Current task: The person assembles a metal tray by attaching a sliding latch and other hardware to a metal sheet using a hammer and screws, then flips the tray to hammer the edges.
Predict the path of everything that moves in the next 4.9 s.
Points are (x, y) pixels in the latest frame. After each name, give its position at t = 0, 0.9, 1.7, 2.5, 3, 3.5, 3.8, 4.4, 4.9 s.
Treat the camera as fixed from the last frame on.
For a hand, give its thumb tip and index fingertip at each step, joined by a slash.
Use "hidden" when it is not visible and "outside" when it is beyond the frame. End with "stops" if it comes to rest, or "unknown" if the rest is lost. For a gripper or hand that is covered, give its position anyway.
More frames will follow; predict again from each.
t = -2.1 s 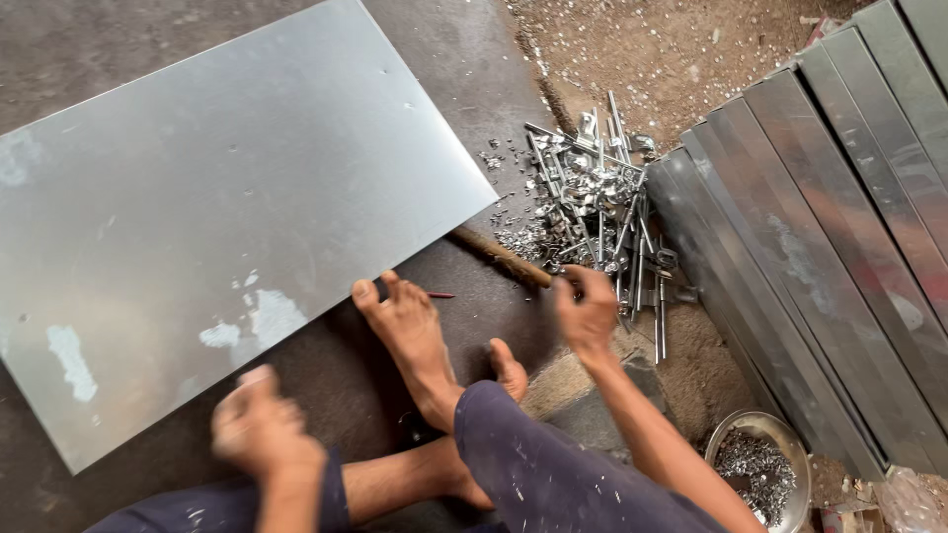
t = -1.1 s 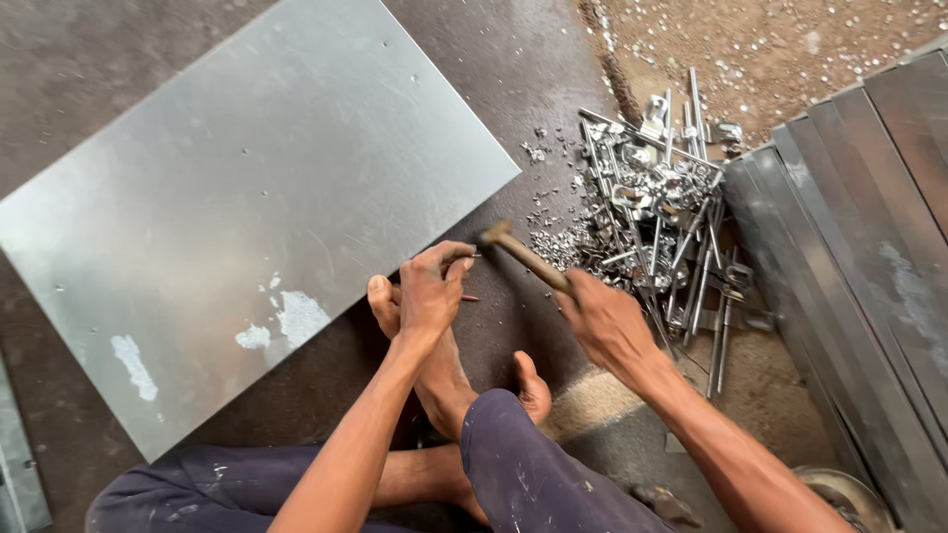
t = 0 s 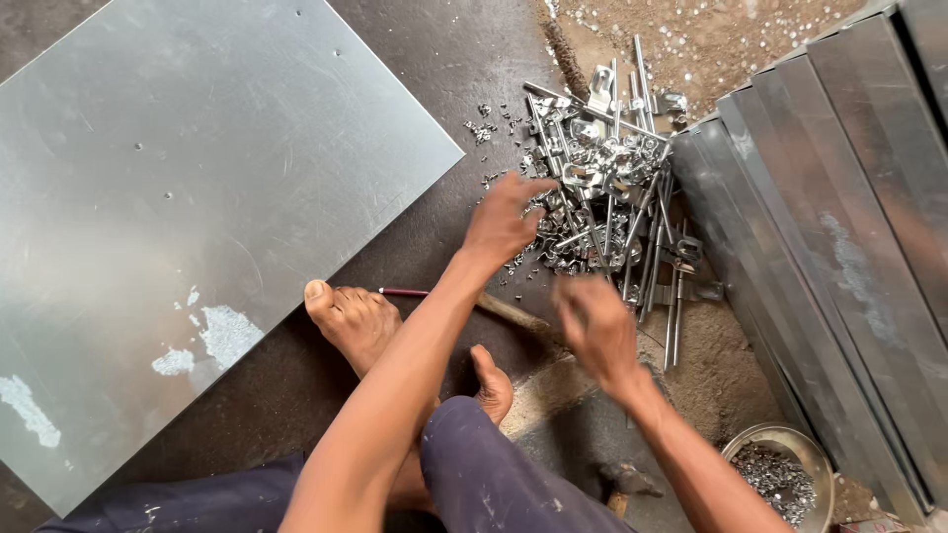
sliding latch rod with hasp plate: hidden hidden hidden (304, 294) (327, 262) (312, 254) (321, 255) (304, 368) (295, 346)
small steel guide bracket: hidden hidden hidden hidden hidden (237, 315) (262, 305) (333, 382) (318, 363)
small steel guide bracket: hidden hidden hidden (207, 324) (207, 324) (207, 324) (207, 324) (222, 277) (242, 307)
left hand: (537, 212)/(549, 187) (504, 227)/(508, 238) (235, 362)/(196, 346) (197, 340)/(159, 303) (205, 341)/(209, 321) (214, 329)/(198, 312) (225, 313)/(221, 304) (216, 282)/(230, 267) (220, 306)/(220, 272)
right hand: (558, 299)/(559, 286) (548, 205)/(559, 203) (597, 199)/(622, 182) (364, 300)/(363, 305) (349, 282)/(362, 300) (333, 294)/(323, 293) (348, 292)/(335, 291) (332, 344)/(345, 362) (328, 321)/(331, 342)

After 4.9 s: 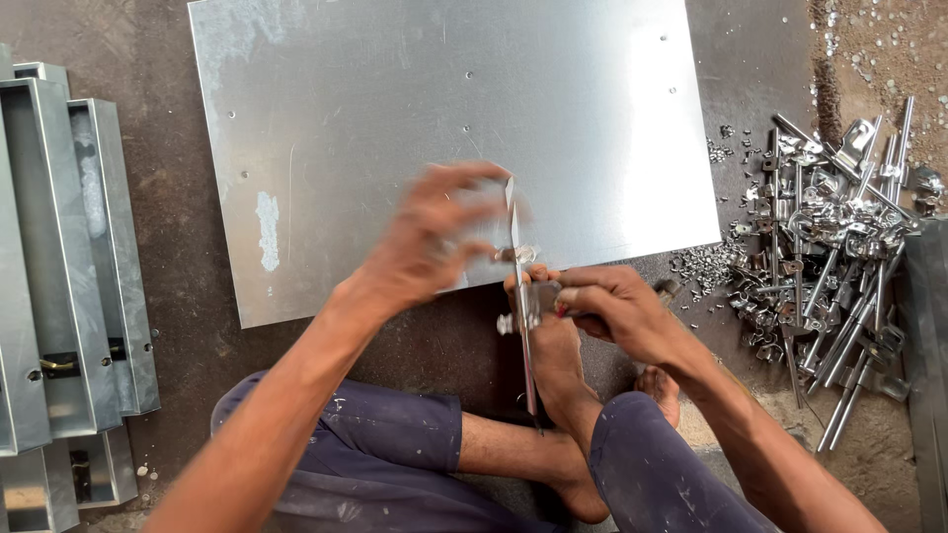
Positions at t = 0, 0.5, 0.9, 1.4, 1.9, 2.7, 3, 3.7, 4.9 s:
red marking pencil: (582, 288) (582, 288) (582, 288) (582, 288) hidden hidden hidden (507, 280) (484, 173)
sliding latch rod with hasp plate: (526, 303) (497, 200) (469, 258) (466, 255) (464, 252) (459, 256) stops
small steel guide bracket: (514, 323) (468, 215) (446, 271) (469, 272) stops
small steel guide bracket: (514, 255) (528, 163) (492, 227) (457, 222) (453, 217) (427, 177) (412, 186) stops
left hand: (494, 247)/(515, 218) (483, 253)/(475, 234) (479, 305)/(487, 288) (432, 309)/(423, 276) (454, 284)/(448, 269) (448, 192)/(410, 143) (466, 273)/(435, 152) (461, 270)/(434, 158) (457, 268)/(433, 161)
right hand: (570, 294)/(558, 312) (531, 241)/(506, 221) (504, 295)/(479, 274) (504, 252)/(489, 236) (509, 265)/(489, 237) (541, 285)/(540, 267) (609, 316)/(603, 295) (477, 290)/(473, 272) (464, 182)/(463, 177)

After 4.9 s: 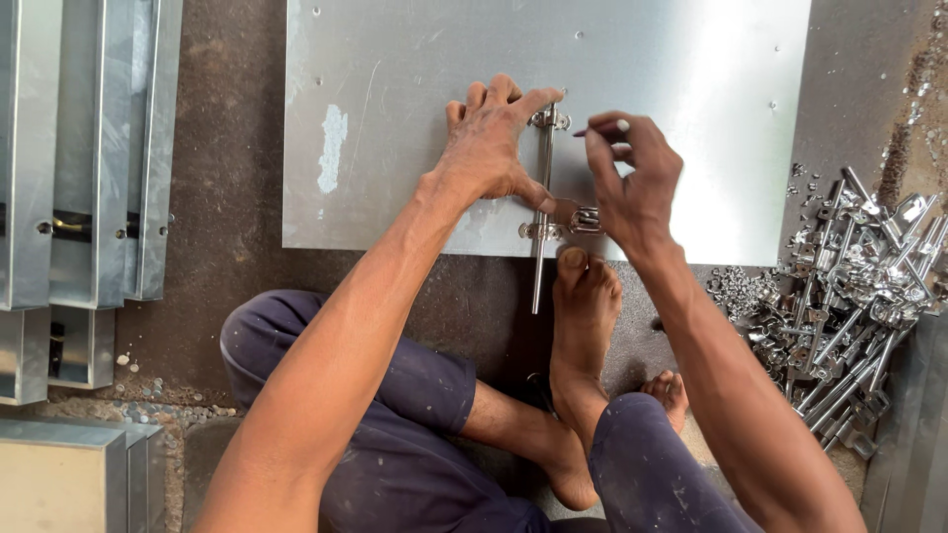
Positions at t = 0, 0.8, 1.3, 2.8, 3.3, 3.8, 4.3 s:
red marking pencil: (600, 130) (584, 109) (558, 114) (621, 241) (608, 236) (613, 218) (631, 261)
sliding latch rod with hasp plate: (545, 210) (545, 206) (545, 209) (545, 206) (544, 205) (544, 204) (516, 230)
small steel guide bracket: (541, 231) (541, 231) (541, 231) hidden hidden hidden (463, 188)
left hand: (544, 220)/(556, 100) (547, 221)/(557, 99) (547, 218)/(556, 99) (580, 236)/(585, 204) (577, 237)/(580, 211) (577, 235)/(583, 209) (534, 168)/(557, 114)
right hand: (592, 131)/(592, 125) (578, 111)/(574, 104) (552, 121)/(552, 105) (613, 250)/(624, 233) (602, 244)/(608, 223) (608, 223)/(615, 205) (626, 253)/(636, 238)

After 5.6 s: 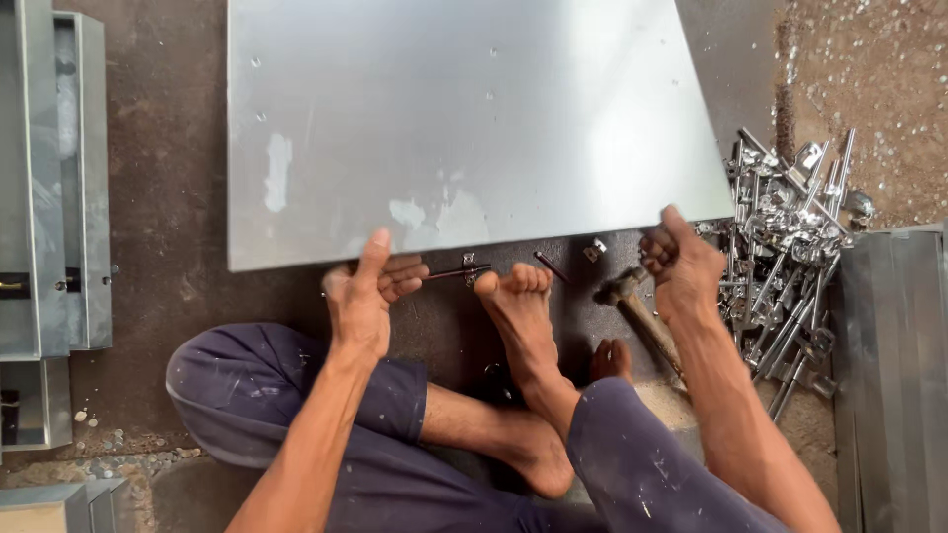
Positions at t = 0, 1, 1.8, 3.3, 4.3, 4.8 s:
flat metal sheet panel: (470, 98) (480, 116) stops
wooden-handled hammer: (656, 339) (656, 339) (623, 309) (643, 306) (632, 285) (751, 290)
round-headed steel punch: hidden (500, 395) (483, 216) (488, 186) (518, 181) (564, 191)
left hand: (380, 230)/(400, 246) (509, 371)/(511, 385) (484, 225)/(490, 207) (506, 199)/(502, 195) (536, 200)/(536, 190) (565, 203)/(563, 189)
right hand: (667, 205)/(665, 222) (635, 347)/(665, 319) (650, 357)/(642, 324) (656, 353)/(650, 314) (653, 333)/(644, 308) (733, 341)/(719, 322)

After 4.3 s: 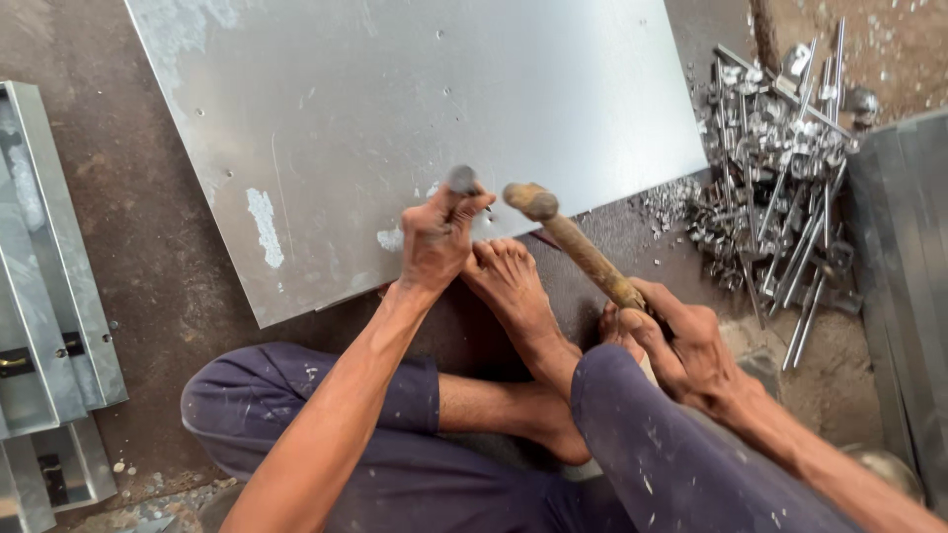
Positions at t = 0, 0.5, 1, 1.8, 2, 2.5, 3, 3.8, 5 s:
flat metal sheet panel: (422, 107) (422, 107) (422, 107) (422, 107) (422, 107) (408, 157) (392, 159) stops
wooden-handled hammer: (600, 269) (718, 255) (633, 249) (635, 272) (656, 205) (516, 226) (507, 228) (502, 203) (662, 336)
round-headed steel punch: (467, 184) (517, 183) (489, 162) (527, 198) (344, 181) (157, 290) (408, 162) (381, 146) (364, 301)
left hand: (488, 199)/(488, 188) (520, 195)/(516, 181) (516, 190)/(516, 177) (527, 208)/(523, 197) (356, 190)/(370, 185) (168, 299)/(174, 297) (412, 168)/(408, 154) (404, 146)/(404, 143) (377, 296)/(379, 294)
right hand: (629, 315)/(619, 289) (707, 314)/(693, 293) (654, 302)/(646, 279) (656, 323)/(644, 302) (656, 259)/(657, 279) (553, 271)/(559, 239) (551, 267)/(553, 248) (557, 260)/(555, 241) (693, 369)/(701, 339)

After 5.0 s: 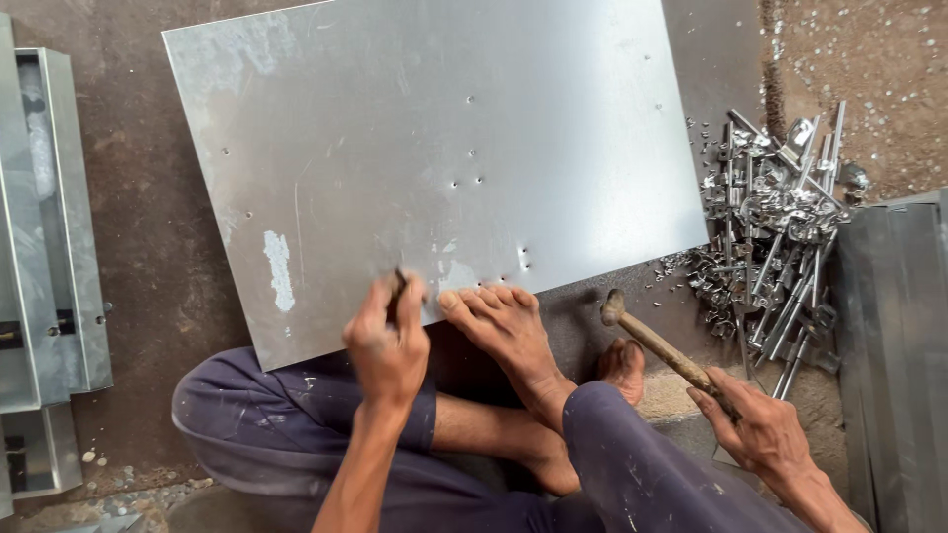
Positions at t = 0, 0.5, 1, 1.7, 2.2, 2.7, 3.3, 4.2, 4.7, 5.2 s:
flat metal sheet panel: (443, 157) (440, 118) (430, 111) stops
wooden-handled hammer: (675, 361) (651, 380) stops
small steel guide bracket: hidden hidden (411, 341) (340, 356) (453, 296) (477, 293) (485, 302) (489, 300) (473, 209) (468, 210)
left hand: (412, 288)/(413, 286) (375, 292)/(392, 285) (445, 363)/(418, 303) (332, 354)/(338, 325) (459, 317)/(455, 301) (482, 320)/(480, 297) (476, 323)/(477, 306) (480, 323)/(480, 304) (459, 204)/(460, 198) (460, 256)/(459, 245)
right hand: (698, 397)/(708, 369) (623, 232)/(608, 218) (667, 264)/(666, 246) (693, 214)/(691, 204) (548, 298)/(546, 289) (497, 314)/(496, 299) (513, 302)/(511, 289) (504, 296)/(500, 285) (486, 202)/(488, 193) (489, 234)/(475, 196)

